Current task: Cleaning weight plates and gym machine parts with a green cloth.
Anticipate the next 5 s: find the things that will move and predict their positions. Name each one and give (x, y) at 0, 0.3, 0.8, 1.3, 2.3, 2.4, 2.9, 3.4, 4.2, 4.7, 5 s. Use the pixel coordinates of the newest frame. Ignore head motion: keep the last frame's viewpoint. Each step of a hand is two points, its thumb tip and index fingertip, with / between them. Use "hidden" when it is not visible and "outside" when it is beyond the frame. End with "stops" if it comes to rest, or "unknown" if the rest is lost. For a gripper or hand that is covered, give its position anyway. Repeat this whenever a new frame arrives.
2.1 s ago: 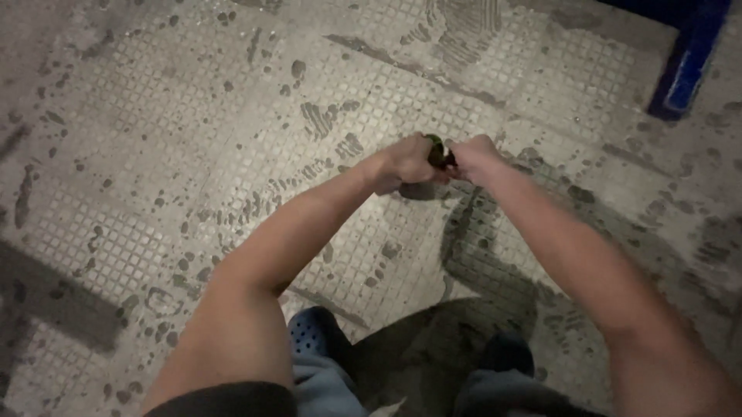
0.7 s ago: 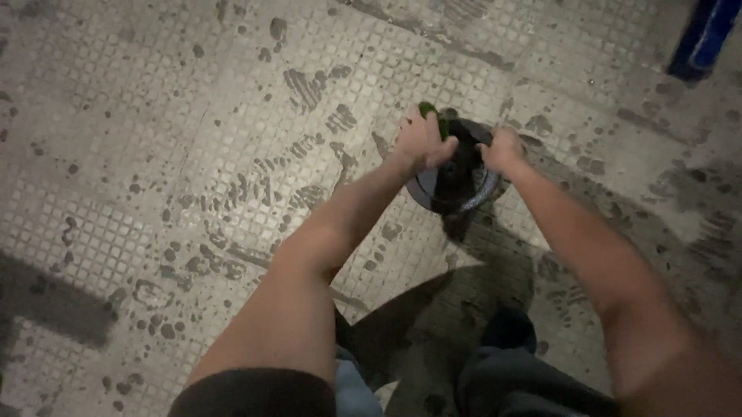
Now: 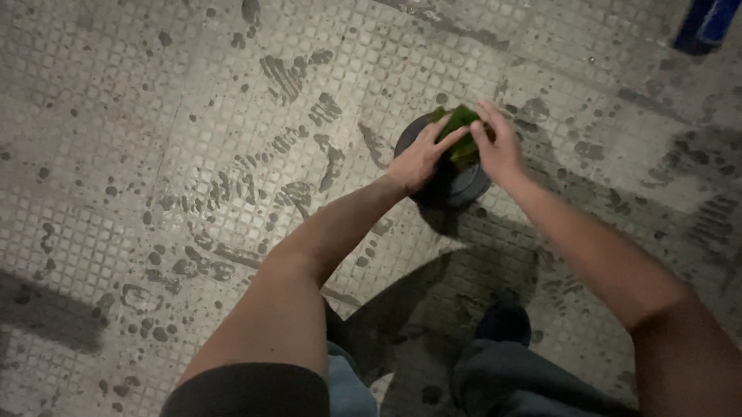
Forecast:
green cloth: (459, 131) (449, 147) (467, 138) (418, 127) (414, 165) (414, 156) (416, 165) (456, 139) (447, 131) (405, 164) (395, 140)
left hand: (441, 157)/(464, 126) (431, 167)/(446, 146) (460, 166)/(478, 148) (420, 151)/(419, 124) (414, 194)/(409, 167) (413, 183)/(412, 155) (432, 193)/(419, 166) (463, 174)/(468, 144) (449, 155)/(455, 126) (409, 186)/(403, 163) (387, 168)/(391, 138)
right hand: (475, 124)/(481, 102) (473, 148)/(481, 133) (468, 186)/(472, 171) (447, 159)/(433, 134) (446, 194)/(424, 174) (439, 187)/(424, 164) (453, 188)/(433, 168) (491, 181)/(480, 150) (484, 170)/(471, 142) (427, 212)/(422, 197) (413, 185)/(409, 159)

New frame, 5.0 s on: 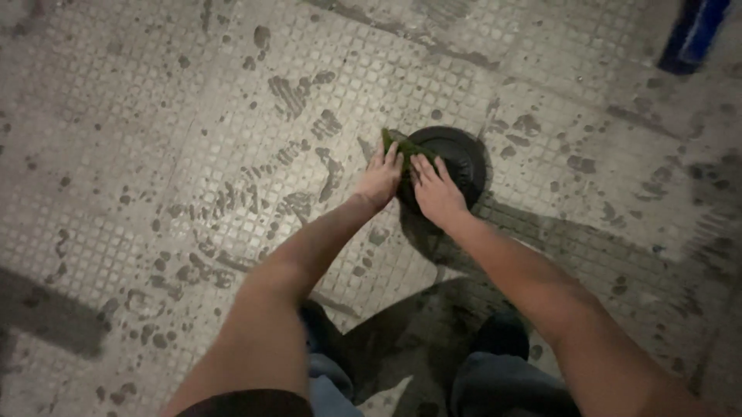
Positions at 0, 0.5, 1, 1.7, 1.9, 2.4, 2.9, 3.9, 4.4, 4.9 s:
green cloth: (403, 151) (403, 177) (392, 146) (413, 143) (416, 146) (430, 139) (435, 186) (447, 142) (432, 141) (412, 121)
left hand: (395, 178)/(400, 150) (408, 206)/(407, 180) (406, 164)/(406, 138) (418, 174)/(417, 153) (438, 161)/(428, 147) (426, 171)/(426, 147) (442, 219)/(435, 200) (452, 178)/(461, 147) (427, 187)/(424, 145) (420, 148)/(422, 114)
right hand: (421, 194)/(417, 169) (437, 228)/(434, 207) (426, 191)/(417, 165) (447, 162)/(426, 150) (467, 164)/(452, 159) (451, 173)/(439, 146) (476, 211)/(452, 195) (468, 183)/(468, 137) (439, 188)/(434, 151) (437, 138)/(432, 107)

